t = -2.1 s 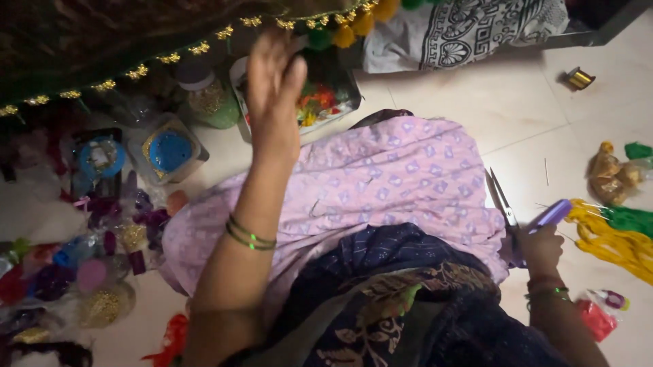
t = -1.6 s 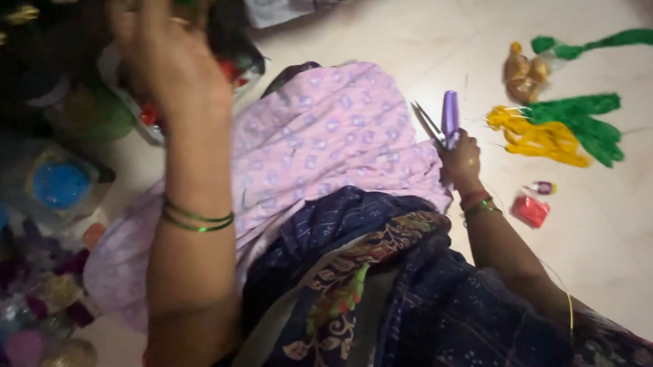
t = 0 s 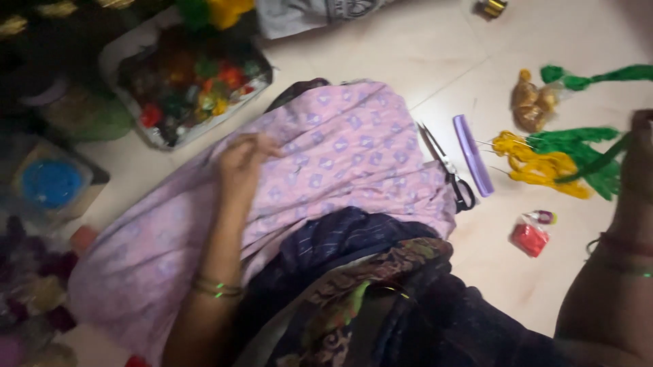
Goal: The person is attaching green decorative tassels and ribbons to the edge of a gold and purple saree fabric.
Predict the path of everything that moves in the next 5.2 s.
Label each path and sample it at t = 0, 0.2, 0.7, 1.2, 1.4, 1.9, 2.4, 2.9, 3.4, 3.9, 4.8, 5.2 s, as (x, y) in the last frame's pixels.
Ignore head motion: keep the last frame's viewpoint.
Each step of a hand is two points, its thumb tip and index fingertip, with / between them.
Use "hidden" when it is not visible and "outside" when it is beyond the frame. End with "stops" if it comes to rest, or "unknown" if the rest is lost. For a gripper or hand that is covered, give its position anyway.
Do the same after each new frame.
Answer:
purple plastic comb: (472, 155) (472, 155) (472, 155) (472, 155) (472, 155) (463, 162) (473, 129) (381, 116) (424, 81) (353, 138) (398, 96) (413, 105)
green silk thread bundle: (597, 165) (492, 118) (377, 118) (278, 149) (291, 142) (308, 137) (322, 133) (344, 155) (334, 145) (322, 154) stops
left hand: (266, 144)/(275, 150) (359, 174)/(362, 146) (261, 185)/(260, 185) (289, 182)/(288, 169) (276, 169)/(279, 159) (404, 76)/(412, 56) (307, 200)/(311, 196) (308, 183)/(310, 188) (290, 181)/(292, 187) (277, 186)/(279, 188) (269, 184)/(272, 188) (261, 182)/(266, 185)
right hand: (629, 136)/(624, 137) (433, 147)/(432, 135) (389, 66)/(381, 73) (291, 164)/(284, 149) (404, 105)/(404, 82) (462, 158)/(468, 155) (471, 145)/(480, 145) (396, 142)/(401, 131) (419, 109)/(424, 113) (390, 141)/(391, 137) (400, 134)/(402, 127) (414, 133)/(417, 126)

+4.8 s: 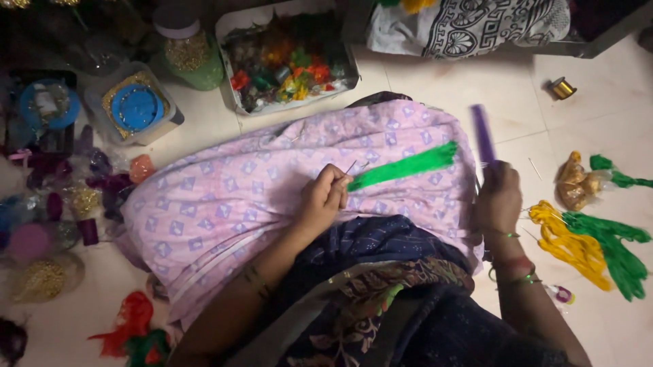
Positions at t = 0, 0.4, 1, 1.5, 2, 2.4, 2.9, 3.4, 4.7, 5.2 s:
purple plastic comb: (485, 143) (492, 156) (388, 191) stops
green silk thread bundle: (403, 167) (401, 168) (385, 169) (358, 165) (338, 160) (327, 172) (358, 161) (366, 133) hidden (349, 133)
left hand: (347, 181)/(347, 185) (339, 176)/(341, 180) (318, 165)/(319, 168) (299, 160)/(295, 165) (311, 160)/(311, 159) (308, 160)/(317, 155) (330, 151)/(328, 148) (369, 142)/(375, 125) (323, 46)/(331, 56) (348, 52)/(352, 53)
right hand: (478, 178)/(482, 173) (489, 182)/(494, 177) (516, 174)/(536, 169) (492, 185)/(502, 187) (261, 118)/(260, 110) (160, 113)/(162, 110) (331, 114)/(329, 120) (389, 94)/(388, 87) unknown

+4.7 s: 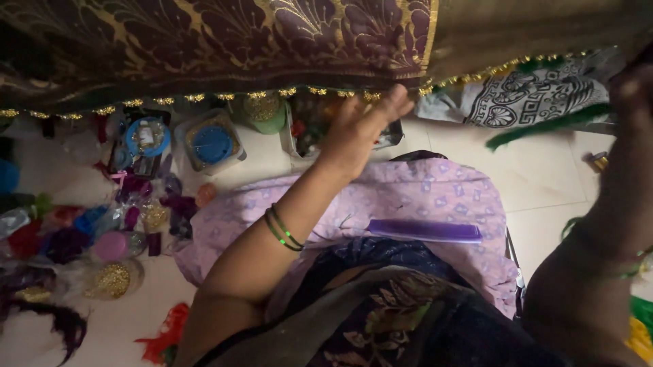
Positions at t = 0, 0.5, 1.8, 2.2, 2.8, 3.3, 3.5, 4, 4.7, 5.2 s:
green silk thread bundle: hidden (409, 158) (438, 106) (479, 63) (472, 90) (466, 112) (470, 126) (482, 168) (476, 200) (441, 120)
gold and purple saree: (326, 45) (326, 44) (329, 46) (325, 45) (336, 50) (352, 49) (348, 52) (350, 50) (345, 59) (348, 48)
left hand: (398, 89)/(400, 97) (418, 95)/(420, 96) (433, 89)/(434, 116) (426, 86)/(444, 93) (445, 121)/(449, 128) (434, 123)/(428, 127) (428, 127)/(430, 122) (442, 111)/(414, 122) (418, 119)/(433, 103) (426, 124)/(429, 119)

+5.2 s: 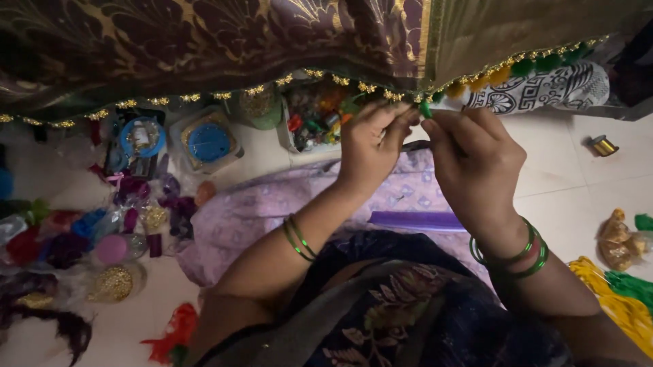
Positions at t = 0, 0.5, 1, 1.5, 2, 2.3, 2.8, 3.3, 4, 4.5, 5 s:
green silk thread bundle: (425, 110) (425, 107) (426, 110) (433, 116) (432, 120) (426, 119) (414, 126) (402, 144) (424, 145) (434, 148) (423, 150)
left hand: (412, 115)/(415, 110) (413, 121)/(421, 114) (413, 116)/(416, 109) (411, 105)/(407, 108) (413, 123)/(419, 115) (410, 126)/(414, 118) (409, 128)/(420, 121) (411, 104)/(412, 104) (422, 96)/(427, 102) (414, 114)/(416, 104) (419, 108)/(436, 106)
right hand: (429, 122)/(437, 120) (431, 114)/(435, 114) (435, 121)/(438, 119) (438, 132)/(440, 132) (441, 131)/(441, 128) (435, 136)/(435, 132) (428, 130)/(436, 113) (415, 123)/(401, 133) (424, 175)/(412, 181) (441, 173)/(425, 183) (422, 186)/(408, 199)

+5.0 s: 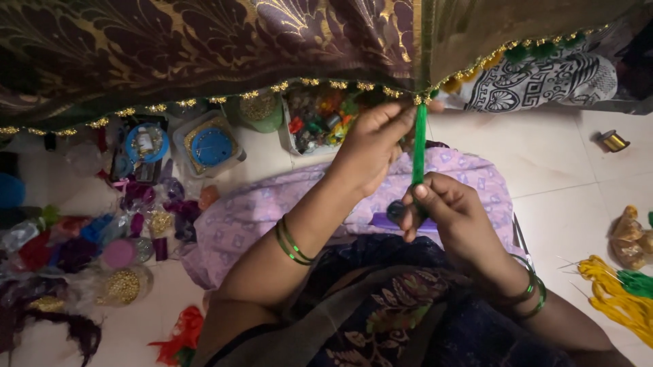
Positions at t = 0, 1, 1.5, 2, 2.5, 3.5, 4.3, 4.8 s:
purple plastic comb: (413, 222) (413, 222) (413, 222) (413, 222) (413, 222) (435, 166) (482, 141) (478, 196)
green silk thread bundle: (419, 153) (407, 143) (407, 138) (401, 158) (399, 160) (390, 141) (396, 140) (391, 150)
gold and purple saree: (326, 43) (326, 43) (318, 42) (323, 49) (327, 65) (310, 58) (308, 54) (314, 50)
left hand: (414, 112)/(431, 109) (407, 117)/(421, 123) (401, 118)/(404, 108) (433, 112)/(441, 115) (430, 110)/(436, 115) (408, 98)/(419, 104) (407, 103)/(416, 111) (407, 100)/(414, 111)
right hand: (420, 188)/(407, 202) (423, 155)/(421, 148) (420, 112)/(411, 119) (427, 130)/(417, 131) (421, 129)/(414, 131) (462, 165)/(436, 157) (463, 142)/(446, 141) (469, 191)/(459, 199)

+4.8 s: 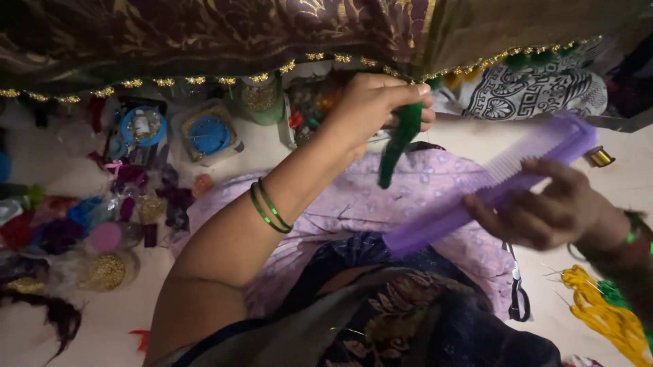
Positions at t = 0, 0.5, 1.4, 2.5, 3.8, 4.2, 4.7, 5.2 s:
purple plastic comb: (492, 190) (598, 123) (538, 118) (407, 193) stops
green silk thread bundle: (400, 141) (400, 131) (400, 140) (410, 133) hidden (413, 135) (405, 145) (397, 155)
left hand: (420, 89)/(426, 102) (433, 98)/(439, 103) (428, 98)/(438, 103) (426, 100)/(423, 97) (421, 111)/(424, 110) (420, 102)/(423, 96) (427, 118)/(421, 108) (432, 106)/(432, 103)
right hand: (476, 187)/(467, 194) (556, 143)/(578, 108) (512, 129)/(529, 122) (426, 109)/(418, 115) (433, 100)/(419, 95) (432, 112)/(419, 116) (442, 97)/(426, 93) (439, 113)/(420, 120)

